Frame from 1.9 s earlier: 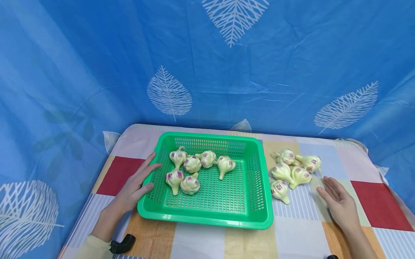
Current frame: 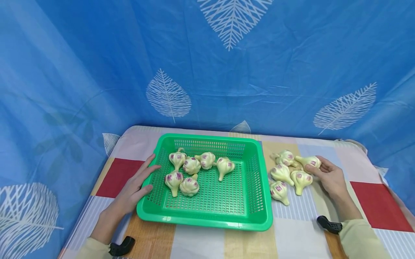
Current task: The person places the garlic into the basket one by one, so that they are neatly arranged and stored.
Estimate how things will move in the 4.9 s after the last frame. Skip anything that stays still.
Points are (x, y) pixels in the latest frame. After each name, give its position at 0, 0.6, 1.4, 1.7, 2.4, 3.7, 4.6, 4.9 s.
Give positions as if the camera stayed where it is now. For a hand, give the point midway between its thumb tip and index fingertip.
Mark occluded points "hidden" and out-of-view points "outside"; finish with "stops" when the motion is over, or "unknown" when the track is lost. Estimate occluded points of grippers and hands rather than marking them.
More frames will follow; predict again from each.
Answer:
white and purple garlic bulb: (311, 163) (315, 153) (280, 155) (259, 161) (223, 169) (206, 180) stops
right hand: (316, 162) (321, 152) (283, 154) (262, 159) (222, 172) (204, 181) (209, 167) (222, 166)

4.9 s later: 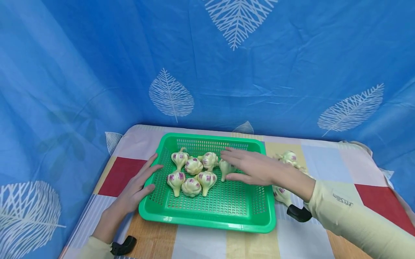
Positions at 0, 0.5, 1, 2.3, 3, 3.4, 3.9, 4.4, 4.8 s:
white and purple garlic bulb: (303, 172) (303, 172) (303, 172) (303, 172) (310, 179) (308, 176) (310, 175) (312, 164) (308, 157)
right hand: (225, 167) (251, 169) (279, 187) (320, 191) (307, 176) (305, 178) (309, 175) (311, 164) (307, 159)

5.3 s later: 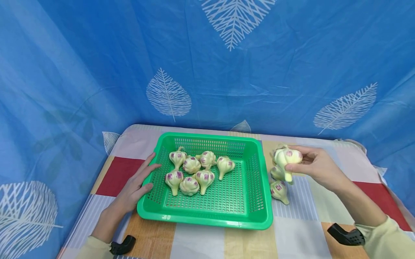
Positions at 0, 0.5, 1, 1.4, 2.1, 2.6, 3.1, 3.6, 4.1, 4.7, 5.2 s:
white and purple garlic bulb: (288, 158) (253, 168) (236, 182) (230, 179) stops
right hand: (288, 158) (251, 168) (232, 184) (230, 186) (229, 187) (226, 171) (245, 178) (286, 186) (302, 204) (295, 203) (284, 194)

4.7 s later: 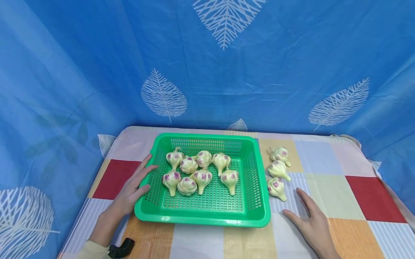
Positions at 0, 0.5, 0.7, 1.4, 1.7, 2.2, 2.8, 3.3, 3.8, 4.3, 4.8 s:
white and purple garlic bulb: (276, 188) (276, 188) (276, 188) (276, 188) (278, 189) (283, 186) (284, 178) (261, 179) (228, 194) (207, 197) (173, 201)
right hand: (293, 200) (281, 191) (279, 187) (279, 187) (281, 188) (286, 186) (288, 177) (264, 178) (229, 194) (206, 196) (172, 202)

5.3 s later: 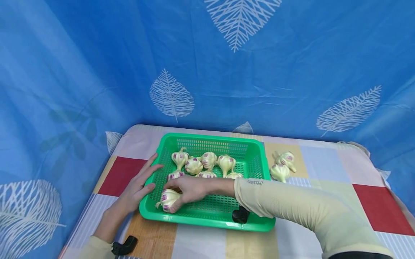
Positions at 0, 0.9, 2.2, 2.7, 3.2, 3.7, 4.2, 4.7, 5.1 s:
right hand: (167, 203) (164, 199) (221, 204) (254, 201) (291, 201) (296, 187) (302, 164) (286, 157) (284, 159)

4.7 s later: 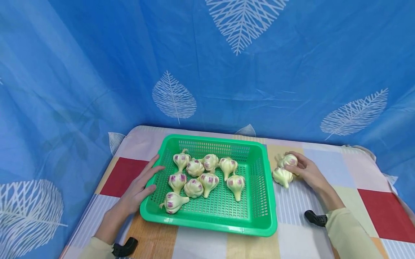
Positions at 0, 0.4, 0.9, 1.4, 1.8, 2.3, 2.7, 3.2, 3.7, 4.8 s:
white and purple garlic bulb: (289, 161) (286, 164) (285, 164) (287, 160) (287, 157) (276, 160) (254, 173) (224, 185) (202, 201) (198, 206)
right hand: (289, 160) (287, 161) (287, 161) (289, 158) (287, 155) (275, 156) (254, 171) (221, 184) (198, 203) (187, 207)

